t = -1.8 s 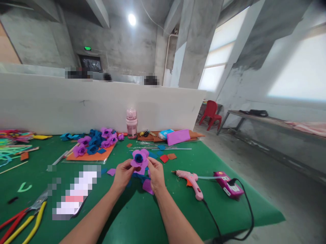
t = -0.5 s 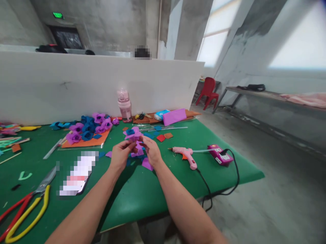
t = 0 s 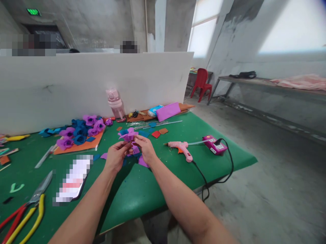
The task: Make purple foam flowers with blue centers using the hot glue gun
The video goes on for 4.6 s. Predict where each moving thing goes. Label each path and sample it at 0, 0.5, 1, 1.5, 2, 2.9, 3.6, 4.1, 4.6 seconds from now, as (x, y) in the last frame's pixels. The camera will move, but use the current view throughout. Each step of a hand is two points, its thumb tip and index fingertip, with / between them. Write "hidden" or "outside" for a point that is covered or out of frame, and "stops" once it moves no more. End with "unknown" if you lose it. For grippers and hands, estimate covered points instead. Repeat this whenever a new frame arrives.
purple foam flower with blue center: (129, 136) (130, 136) (129, 138) (127, 140) (127, 140) (129, 139) (124, 138) (123, 138) (118, 140)
left hand: (132, 145)/(131, 143) (132, 144)/(131, 145) (128, 143)/(128, 143) (127, 143)/(127, 143) (127, 143)/(127, 143) (128, 143)/(129, 143) (127, 142)/(127, 141) (125, 142)/(124, 139) (122, 141)/(121, 141)
right hand: (133, 139)/(132, 137) (128, 143)/(129, 139) (130, 142)/(131, 139) (127, 144)/(130, 141) (127, 145)/(130, 141) (128, 145)/(130, 140) (128, 145)/(128, 139) (129, 147)/(125, 140) (128, 150)/(121, 141)

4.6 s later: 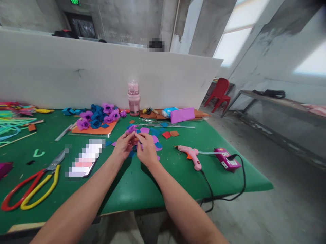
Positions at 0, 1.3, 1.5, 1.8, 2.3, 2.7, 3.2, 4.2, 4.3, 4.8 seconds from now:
purple foam flower with blue center: (132, 131) (131, 127) (131, 127) (136, 129) (132, 129) (137, 132) stops
pink hot glue gun: (191, 154) (191, 154) (191, 154) (191, 153) (192, 143) (177, 145) (163, 141) (160, 141) stops
left hand: (136, 133)/(134, 133) (139, 133)/(138, 132) (138, 133)/(137, 132) (141, 136)/(140, 134) (137, 136)/(137, 134) (141, 138)/(141, 135) (142, 139)/(143, 137) stops
right hand: (140, 143)/(135, 133) (140, 139)/(139, 137) (149, 140)/(147, 136) (194, 152)/(195, 154) (191, 153)/(192, 152) (176, 152)/(172, 150) (162, 151)/(163, 142) (159, 150)/(162, 138) stops

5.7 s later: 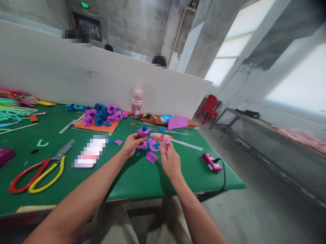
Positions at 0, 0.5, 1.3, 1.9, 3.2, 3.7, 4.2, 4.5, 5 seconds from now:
pink hot glue gun: (162, 140) (164, 140) (159, 140) (159, 140) (163, 142) (173, 143) (178, 148) (182, 150) (182, 150)
right hand: (161, 147)/(163, 140) (163, 149)/(166, 139) (159, 149)/(159, 140) (158, 149)/(159, 141) (161, 149)/(163, 141) (170, 147)/(171, 146) (179, 151)/(180, 155) (169, 139)/(168, 139) (160, 132)/(149, 133)

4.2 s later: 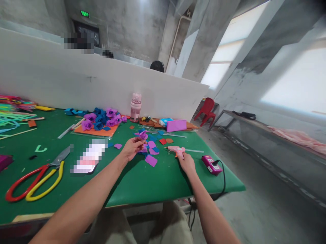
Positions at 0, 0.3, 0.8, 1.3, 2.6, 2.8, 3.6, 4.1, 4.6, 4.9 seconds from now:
right hand: (179, 154)/(180, 158) (169, 142)/(168, 142) (160, 135)/(148, 137) (159, 135)/(147, 138) (156, 136)/(147, 137) (155, 137)/(147, 137) (156, 136)/(152, 140) (149, 139)/(149, 142) (145, 141)/(147, 141) (146, 141)/(147, 141)

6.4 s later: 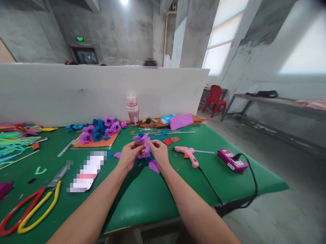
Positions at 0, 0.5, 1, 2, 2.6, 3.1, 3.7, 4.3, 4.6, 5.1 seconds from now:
purple foam flower with blue center: (142, 138) (146, 137) (145, 137) (144, 137) (144, 139) (143, 139) (147, 136) (142, 138) (137, 138) (133, 139)
left hand: (146, 146)/(143, 145) (145, 145)/(144, 145) (139, 143)/(140, 140) (138, 143)/(139, 141) (140, 144)/(141, 141) (139, 144)/(140, 143) (138, 142)/(137, 145) (146, 145)/(146, 142) (141, 143)/(140, 139) (136, 142)/(135, 134)

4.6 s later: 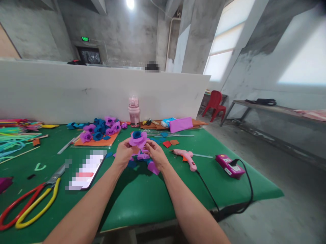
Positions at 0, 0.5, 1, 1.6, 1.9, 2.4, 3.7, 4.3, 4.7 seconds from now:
purple foam flower with blue center: (138, 139) (134, 139) (129, 136) (133, 137) (135, 139) (138, 140) stops
left hand: (142, 144)/(140, 140) (137, 143)/(135, 135) (134, 139)/(135, 138) (138, 142)/(138, 139) (140, 145)/(139, 138) (142, 148)/(140, 141) (143, 148)/(141, 143) stops
right hand: (146, 144)/(145, 143) (151, 144)/(149, 144) (145, 159)/(147, 164) (145, 133)/(146, 138) (142, 130)/(143, 140) (144, 134)/(146, 144) (143, 135)/(146, 142) (145, 132)/(147, 139) (149, 132)/(149, 138)

